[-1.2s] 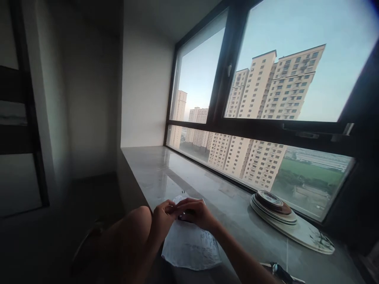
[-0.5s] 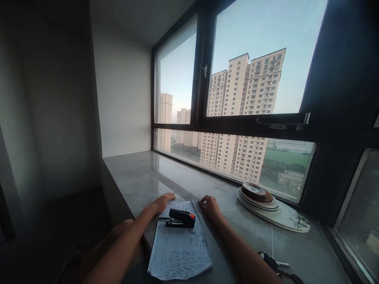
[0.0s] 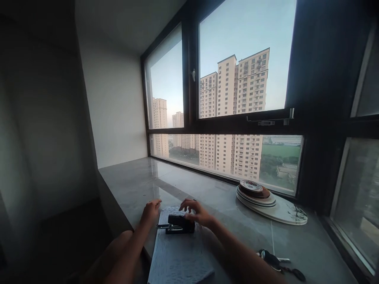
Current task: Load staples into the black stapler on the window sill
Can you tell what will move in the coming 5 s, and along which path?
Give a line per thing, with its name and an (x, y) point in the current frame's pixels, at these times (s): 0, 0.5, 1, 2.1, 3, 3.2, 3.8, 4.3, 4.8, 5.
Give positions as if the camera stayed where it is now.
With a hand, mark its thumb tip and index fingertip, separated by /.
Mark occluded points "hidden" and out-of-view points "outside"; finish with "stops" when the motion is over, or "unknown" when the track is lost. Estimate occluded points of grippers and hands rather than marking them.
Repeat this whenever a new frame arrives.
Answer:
black stapler with red button: (180, 224) (178, 225) (178, 224) (175, 222) (197, 224) (197, 224) (197, 224) (182, 232) (169, 228) (167, 225)
small strip of staples: hidden (149, 216) (159, 228) hidden hidden hidden hidden hidden hidden hidden
left hand: (160, 205)/(163, 202) (155, 217)/(155, 212) (164, 226)/(166, 223) (168, 237)/(164, 215) (151, 228)/(156, 226) (153, 229)/(157, 227) (145, 227)/(150, 223) (165, 225)/(169, 215) (153, 232)/(161, 219) (150, 232)/(157, 219)
right hand: (184, 217)/(181, 212) (180, 235)/(174, 219) (180, 235)/(174, 219) (176, 233)/(171, 219) (195, 210)/(193, 200) (194, 208)/(193, 199) (172, 210)/(172, 197) (178, 215)/(176, 205) (168, 212)/(166, 202) (164, 212)/(162, 202)

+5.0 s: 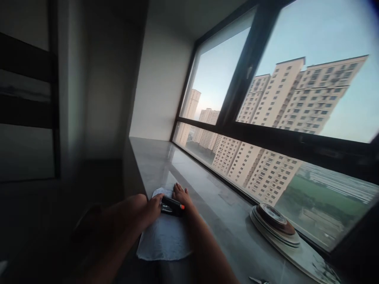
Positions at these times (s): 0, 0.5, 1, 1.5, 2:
black stapler with red button: (172, 206) (185, 214) (185, 210) (186, 211) (186, 204)
left hand: (159, 204)/(167, 197) (174, 218)/(175, 208) (175, 214)/(176, 207) (174, 216)/(170, 197) (164, 198)/(161, 187)
right hand: (174, 194)/(174, 185) (192, 192)/(189, 190) (192, 207)/(188, 203) (192, 204)/(187, 203) (185, 208)/(187, 201)

